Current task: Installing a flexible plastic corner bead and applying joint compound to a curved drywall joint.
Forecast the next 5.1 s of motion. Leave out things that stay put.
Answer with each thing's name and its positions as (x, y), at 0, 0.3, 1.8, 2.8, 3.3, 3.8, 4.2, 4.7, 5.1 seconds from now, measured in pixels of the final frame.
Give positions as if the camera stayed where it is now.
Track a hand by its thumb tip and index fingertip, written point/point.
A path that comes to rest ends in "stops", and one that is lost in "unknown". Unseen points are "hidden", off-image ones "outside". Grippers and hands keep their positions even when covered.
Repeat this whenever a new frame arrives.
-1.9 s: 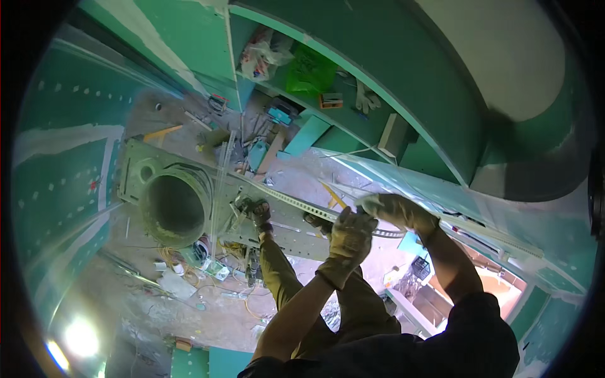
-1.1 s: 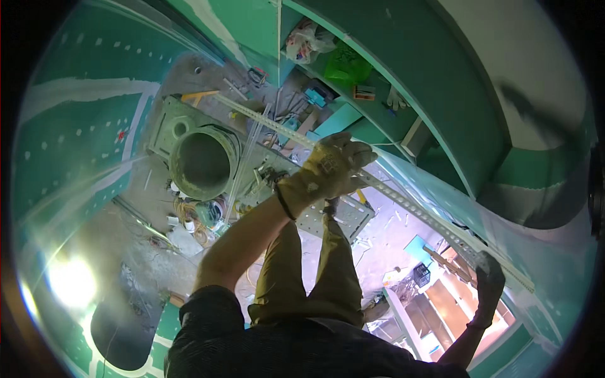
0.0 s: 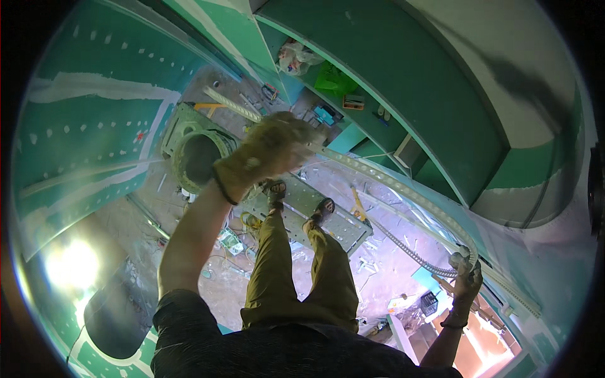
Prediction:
long white perforated corner bead: (440, 215) (442, 206) (511, 152) (510, 141) (516, 135) (525, 120) (525, 123) (529, 103) (539, 49)
left hand: (310, 155)/(320, 136) (278, 127)/(288, 111) outside outside outside outside outside outside outside
right hand: (464, 261)/(464, 249) (463, 258)/(462, 246) (506, 155)/(491, 135) (557, 115)/(550, 94) (560, 104)/(549, 86) (555, 80)/(553, 71) (553, 79)/(549, 72) (536, 54)/(541, 56) (523, 47)/(532, 50)

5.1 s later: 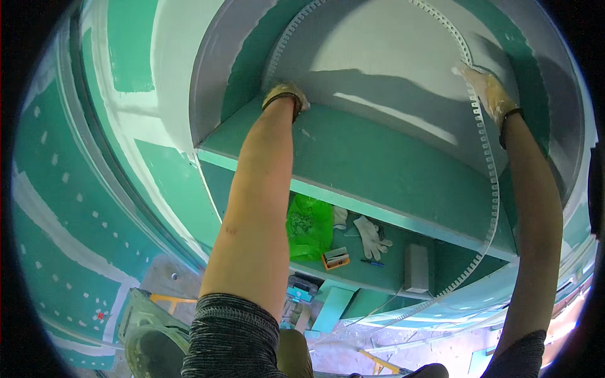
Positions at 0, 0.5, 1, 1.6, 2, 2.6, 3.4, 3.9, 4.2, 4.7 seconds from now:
long white perforated corner bead: (466, 55) (469, 55) (469, 59) (513, 111) (508, 98) (511, 101) (515, 97) (515, 96) (511, 88) (479, 118)
left hand: (300, 102)/(291, 93) (297, 102)/(272, 79) (256, 102)/(247, 89) (289, 99)/(272, 86) (291, 98)/(272, 86) (289, 97)/(274, 85) (263, 91)/(269, 89) (283, 92)/(269, 81) (258, 87)/(267, 75) (448, 297)/(449, 276)
right hand: (458, 67)/(460, 68) (461, 63)/(454, 67) (480, 79)/(474, 83) (513, 198)/(504, 200) (502, 135)/(493, 137) (505, 120)/(497, 122) (504, 105)/(497, 105) (505, 103)/(501, 106) (495, 93)/(490, 95) (483, 99)/(481, 105)

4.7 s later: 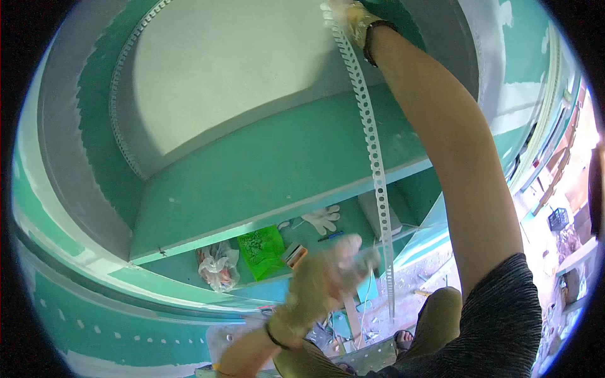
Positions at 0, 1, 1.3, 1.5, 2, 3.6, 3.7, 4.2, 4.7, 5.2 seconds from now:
long white perforated corner bead: (338, 33) (351, 53) (354, 53) (364, 48) (372, 77) (399, 57) (397, 59) (381, 45) (358, 47) (364, 45)
left hand: (354, 271)/(352, 243) (416, 273)/(414, 252) (384, 287)/(383, 268) (369, 291)/(368, 277) (343, 258)/(350, 258) (314, 126)/(300, 139) (311, 125)/(297, 137) (291, 120)/(285, 126) (267, 122)/(265, 127) (269, 112)/(270, 116)
right hand: (326, 14)/(332, 20) (353, 29)/(352, 21) (355, 29)/(349, 21) (358, 28)/(357, 22) (361, 13)/(363, 28) (394, 145)/(395, 141) (393, 147)/(393, 141) (387, 152)/(388, 142) (384, 169)/(387, 159) (385, 162)/(385, 161)

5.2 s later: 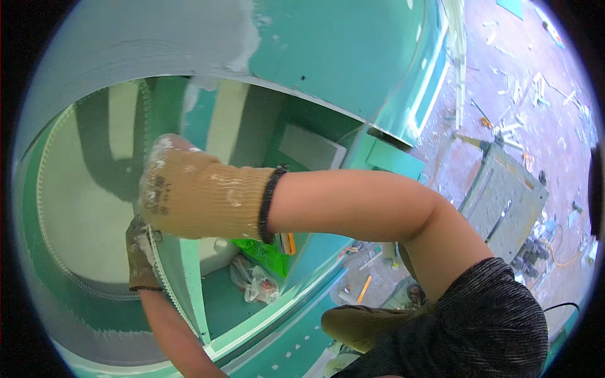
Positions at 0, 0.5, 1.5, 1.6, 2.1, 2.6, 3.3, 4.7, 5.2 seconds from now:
long white perforated corner bead: (118, 81) (112, 77) (99, 93) (98, 90) (87, 100) (85, 83) (63, 172) (83, 252) (76, 254)
left hand: (141, 220)/(147, 213) (148, 214)/(158, 215) (153, 207)/(163, 213) (150, 202)/(162, 207) (147, 218)/(155, 220) (152, 216)/(159, 219) (161, 276)/(167, 273) (175, 301)/(176, 281) (179, 306)/(182, 290)
right hand: (181, 211)/(182, 206) (164, 196)/(173, 177) (167, 78)/(173, 72) (167, 71)/(173, 67) (156, 78)/(162, 81) (161, 60)/(167, 62) (140, 110)/(151, 110) (146, 286)/(151, 268) (153, 282)/(142, 292)

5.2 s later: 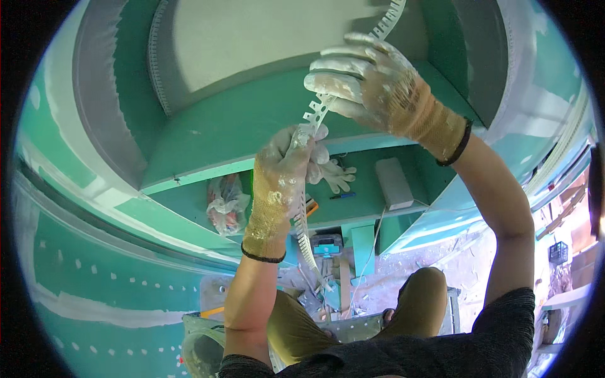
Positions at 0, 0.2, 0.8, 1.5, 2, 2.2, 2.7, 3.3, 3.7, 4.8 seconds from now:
long white perforated corner bead: (393, 13) outside outside outside outside outside (362, 1) (399, 28) (422, 26) (394, 33)
left hand: (311, 137)/(319, 135) (302, 134)/(314, 135) (272, 124)/(284, 116) (283, 124)/(287, 109) (304, 140)/(300, 113) (311, 138)/(306, 114) (287, 133)/(303, 129) (301, 173)/(307, 173) (309, 185)/(305, 183) (301, 185)/(295, 180)
right hand: (334, 99)/(315, 83) (322, 99)/(310, 86) (303, 102)/(285, 84) (309, 129)/(292, 110) (316, 146)/(299, 106) (321, 145)/(302, 111) (322, 113)/(305, 87) (315, 159)/(311, 153) (323, 171)/(325, 167) (317, 171)/(328, 163)

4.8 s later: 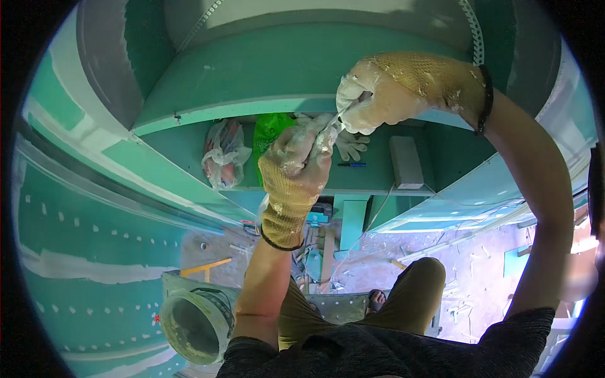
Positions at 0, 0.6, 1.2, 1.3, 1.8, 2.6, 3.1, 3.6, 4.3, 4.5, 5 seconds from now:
long white perforated corner bead: (469, 13) (460, 9) (458, 10) (448, 24) hidden hidden hidden hidden hidden hidden (475, 41)
short white corner bead piece: hidden hidden (282, 131) (328, 219) (308, 215) (312, 220) (315, 241) (326, 236) (278, 230) (276, 240) hidden
left hand: (327, 142)/(325, 133) (315, 139)/(315, 133) (294, 135)/(279, 122) (287, 149)/(274, 135) (289, 177)/(271, 162) (315, 221)/(315, 217) (309, 226)/(310, 223) (313, 219)/(312, 218) (276, 211)/(276, 211) (273, 220)/(271, 221) (291, 238)/(302, 229)
right hand: (356, 127)/(365, 122) (341, 114)/(339, 104) (316, 75)/(312, 59) (307, 38)/(312, 36) (349, 76)/(338, 64) unknown

